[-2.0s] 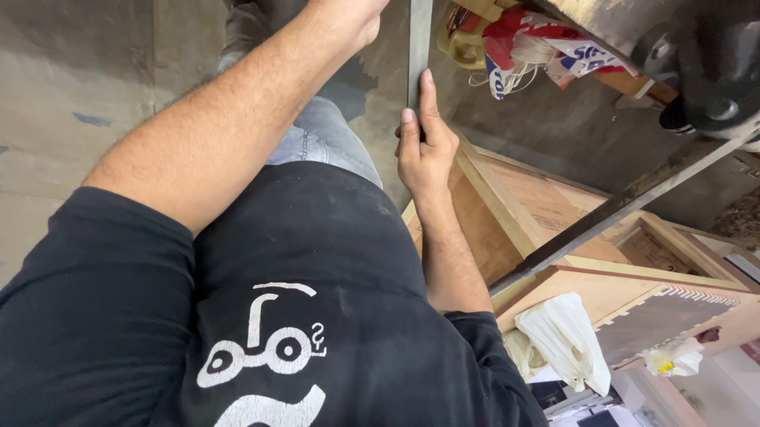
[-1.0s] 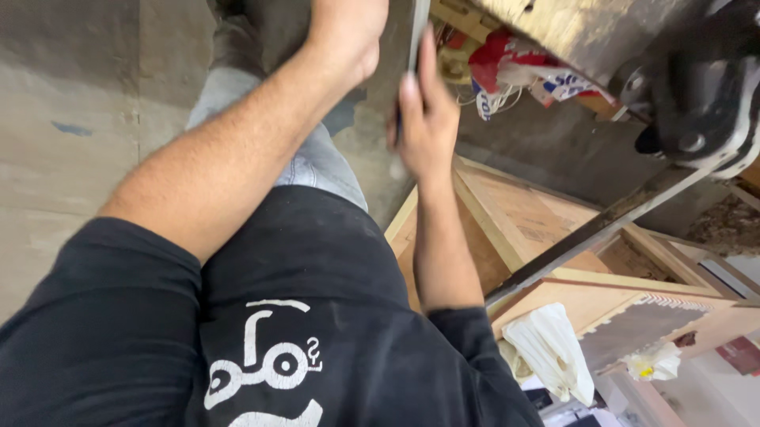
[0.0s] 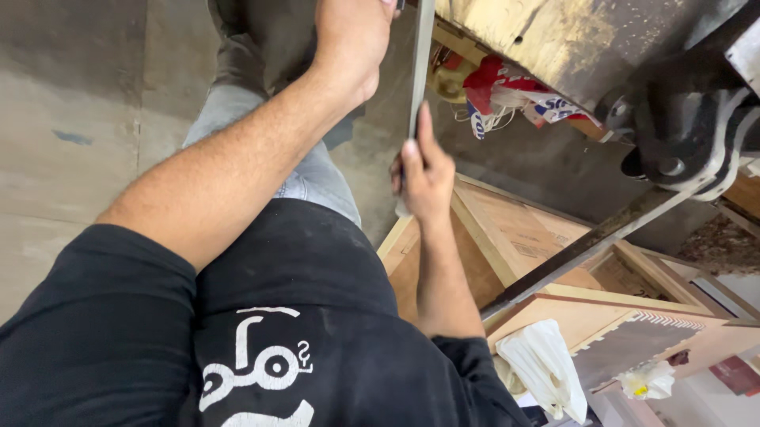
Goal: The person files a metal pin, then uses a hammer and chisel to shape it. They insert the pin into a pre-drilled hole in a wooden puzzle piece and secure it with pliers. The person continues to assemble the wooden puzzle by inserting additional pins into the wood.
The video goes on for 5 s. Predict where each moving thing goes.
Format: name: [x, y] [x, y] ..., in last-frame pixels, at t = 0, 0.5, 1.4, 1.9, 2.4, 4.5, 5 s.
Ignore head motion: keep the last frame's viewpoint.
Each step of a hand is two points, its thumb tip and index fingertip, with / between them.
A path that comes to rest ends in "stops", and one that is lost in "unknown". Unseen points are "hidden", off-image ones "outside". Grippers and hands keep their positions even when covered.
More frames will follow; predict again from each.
flat metal file with white and blue handle: [419, 77] [442, 51] [456, 44] [485, 54] [468, 65] [405, 76] [409, 57]
small curved bluish metal strip: hidden hidden [412, 59] [425, 68] [412, 84] hidden hidden
left hand: outside outside/[377, 6] [408, 58]/[407, 47] [424, 70]/[425, 61] [415, 64]/[416, 69] unknown
right hand: [403, 140]/[418, 100] [425, 81]/[453, 34] [412, 69]/[481, 17] [424, 80]/[513, 36] [426, 91]/[494, 57] [402, 118]/[422, 78] [400, 115]/[415, 74]

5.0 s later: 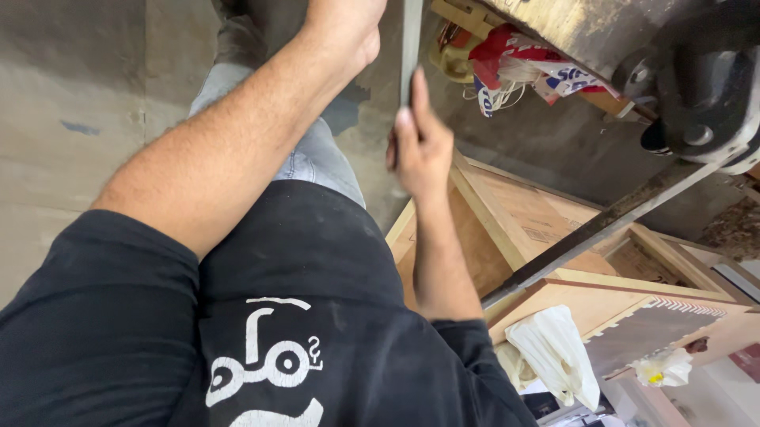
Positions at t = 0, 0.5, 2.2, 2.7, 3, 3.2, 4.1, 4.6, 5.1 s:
flat metal file with white and blue handle: [410, 53] [409, 30] [469, 53] [615, 143] stops
large cross-peen hammer with wooden handle: hidden hidden hidden hidden hidden outside outside [478, 30] [565, 312]
small curved bluish metal strip: hidden hidden hidden outside outside outside outside outside [492, 18]
right hand: [400, 113]/[417, 71] [399, 90]/[418, 44] [451, 83]/[489, 40] [524, 67]/[558, 35] outside outside [451, 19]/outside [445, 120]/[474, 104] [429, 257]/[476, 241]

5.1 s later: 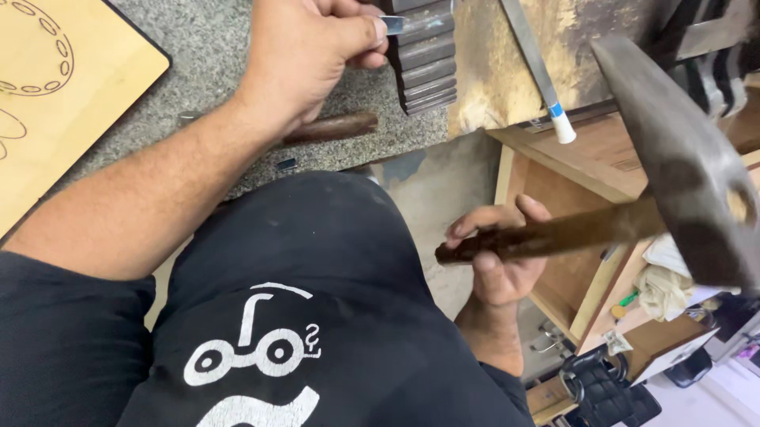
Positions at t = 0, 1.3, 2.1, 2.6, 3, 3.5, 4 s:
large cross-peen hammer with wooden handle: [629, 219] [491, 152] [501, 131] [507, 130] [503, 129] stops
small curved bluish metal strip: [392, 25] [406, 37] [406, 35] [395, 26] [403, 23] [410, 34] [416, 32]
left hand: [381, 26]/[379, 20] [390, 34]/[393, 37] [390, 39]/[391, 39] [394, 34]/[403, 13] [394, 19]/[392, 15] [400, 30]/[400, 16] [404, 31]/[402, 30]
right hand: [475, 242]/[513, 203] [444, 220]/[498, 186] [453, 212]/[505, 173] [454, 211]/[510, 174] [452, 212]/[508, 172] [450, 212]/[506, 171] [448, 216]/[503, 177]

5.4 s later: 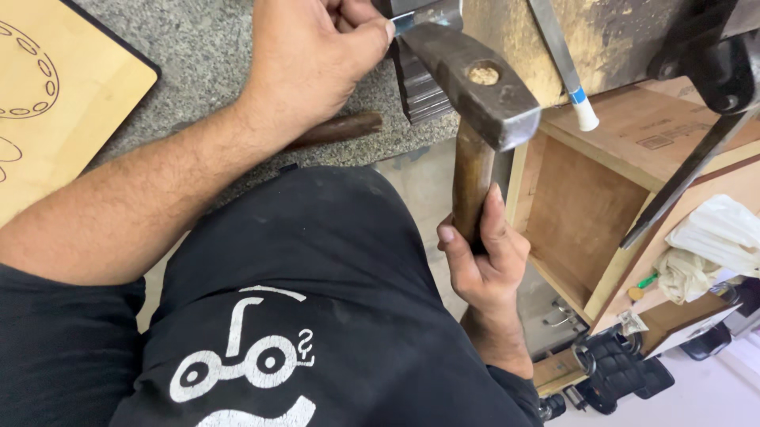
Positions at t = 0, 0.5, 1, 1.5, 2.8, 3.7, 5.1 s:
large cross-peen hammer with wooden handle: [477, 142] [483, 139] [476, 137] [517, 110] [513, 78] [507, 154] [485, 124]
small curved bluish metal strip: [403, 23] [404, 22] [401, 27] [306, 58] hidden hidden [245, 71]
small curved bluish metal strip: [289, 167] [289, 167] [289, 167] [289, 167] [352, 63] [390, 28] [389, 27]
left hand: [381, 22]/[370, 34] [385, 29]/[375, 41] [389, 28]/[377, 42] [293, 52]/[284, 35] [344, 53]/[343, 44] [381, 27]/[385, 27] [383, 16]/[385, 37]
right hand: [446, 223]/[494, 183] [449, 225]/[498, 184] [447, 222]/[494, 181] [469, 196]/[524, 158] [465, 178]/[519, 134] [452, 215]/[496, 175] [451, 213]/[498, 173]

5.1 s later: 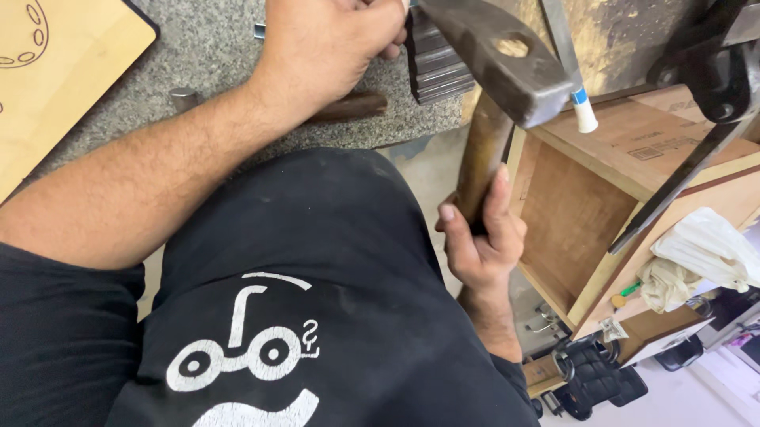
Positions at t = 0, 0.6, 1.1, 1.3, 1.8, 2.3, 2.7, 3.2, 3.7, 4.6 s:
large cross-peen hammer with wooden handle: [494, 119] [496, 115] [521, 118] [516, 122] [516, 123] [511, 120] [496, 142] [488, 126] [482, 128] [483, 132]
left hand: outside/[398, 20] outside/[405, 8] [406, 7]/[405, 4] [393, 18]/[393, 20] [396, 7]/[394, 13] [396, 1]/[394, 2] [395, 5]/[390, 24] [396, 8]/[387, 27] [394, 5]/[392, 22] [394, 8]/[389, 18]
right hand: [451, 209]/[506, 170] [449, 205]/[506, 165] [459, 201]/[520, 162] [455, 201]/[514, 163] [457, 202]/[517, 163] [451, 203]/[512, 164] [440, 213]/[501, 179] [441, 207]/[493, 167] [444, 212]/[497, 179] [445, 209]/[499, 171]

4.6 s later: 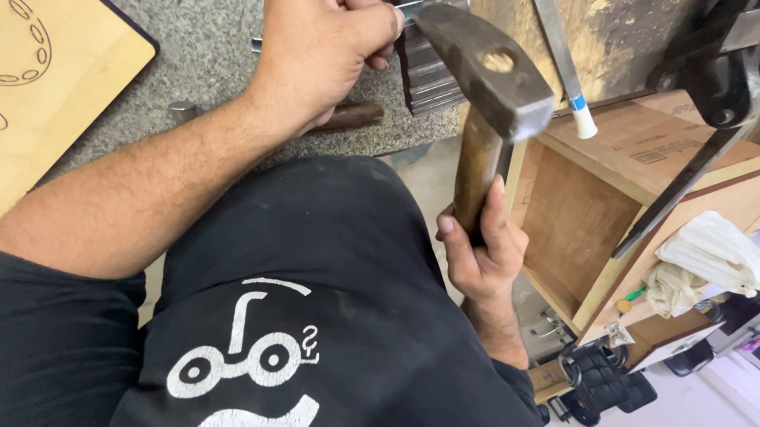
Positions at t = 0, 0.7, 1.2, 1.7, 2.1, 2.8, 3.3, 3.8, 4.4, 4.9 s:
large cross-peen hammer with wooden handle: [483, 135] [541, 71] [508, 109] stops
small curved bluish metal strip: [256, 46] [256, 46] [256, 46] outside outside [301, 20] [306, 31] stops
small curved bluish metal strip: [408, 12] outside outside outside outside [312, 21] [314, 32] [307, 30] [312, 37] [312, 37]
left hand: [396, 14]/[391, 24] outside outside outside outside [310, 29]/outside [315, 43]/outside [296, 36]/outside [298, 42]/outside [299, 31]/outside
right hand: [446, 212]/[499, 174] [503, 137]/[550, 113] [489, 117]/[508, 102] outside outside [314, 48]/[316, 2] [314, 44]/[317, 10] [315, 52]/[316, 12] [314, 60]/[325, 17] [311, 57]/[324, 18]

